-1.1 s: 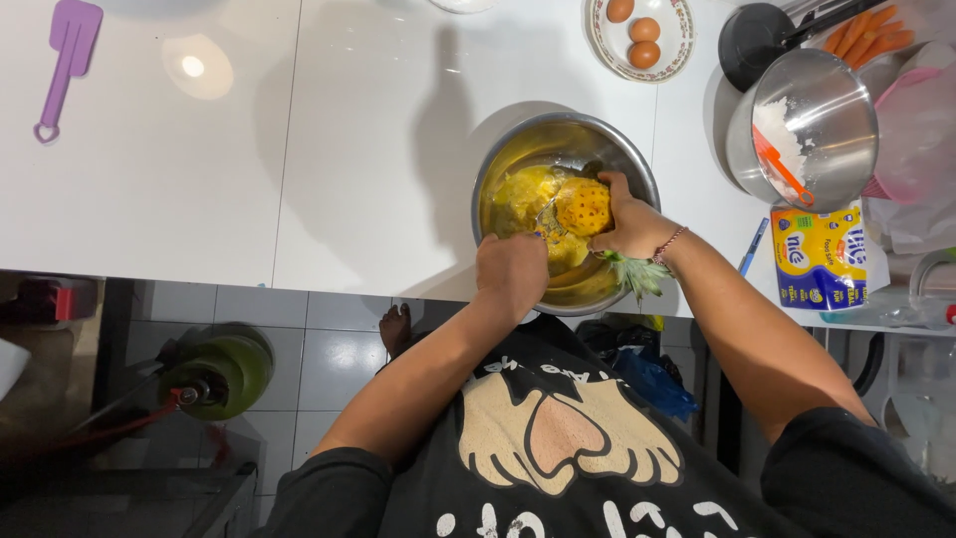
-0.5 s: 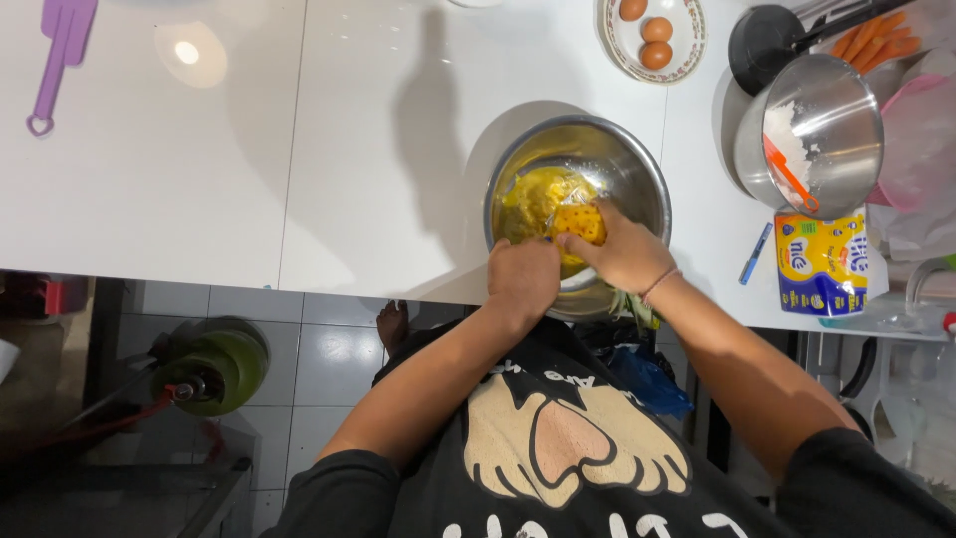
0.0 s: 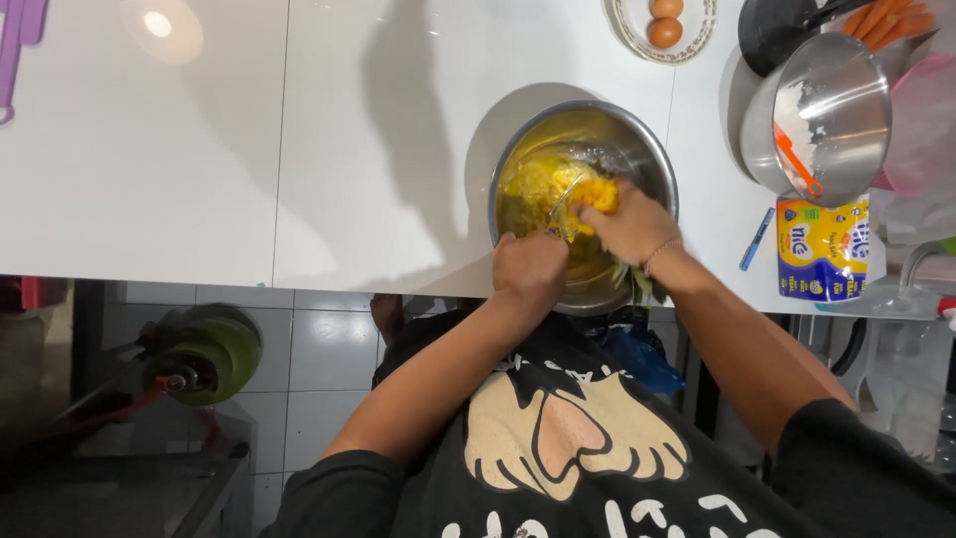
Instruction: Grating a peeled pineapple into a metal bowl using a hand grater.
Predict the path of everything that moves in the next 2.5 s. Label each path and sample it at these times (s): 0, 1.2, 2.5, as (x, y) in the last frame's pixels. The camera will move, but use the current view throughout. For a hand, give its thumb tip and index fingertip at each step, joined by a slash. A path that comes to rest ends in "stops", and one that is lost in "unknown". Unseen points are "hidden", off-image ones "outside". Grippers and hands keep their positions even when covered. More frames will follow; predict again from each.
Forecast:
peeled pineapple with leafy crown: (600, 209) (593, 226) (628, 229)
right hand: (567, 218)/(600, 204) (562, 231)/(592, 222) (639, 200)/(630, 205)

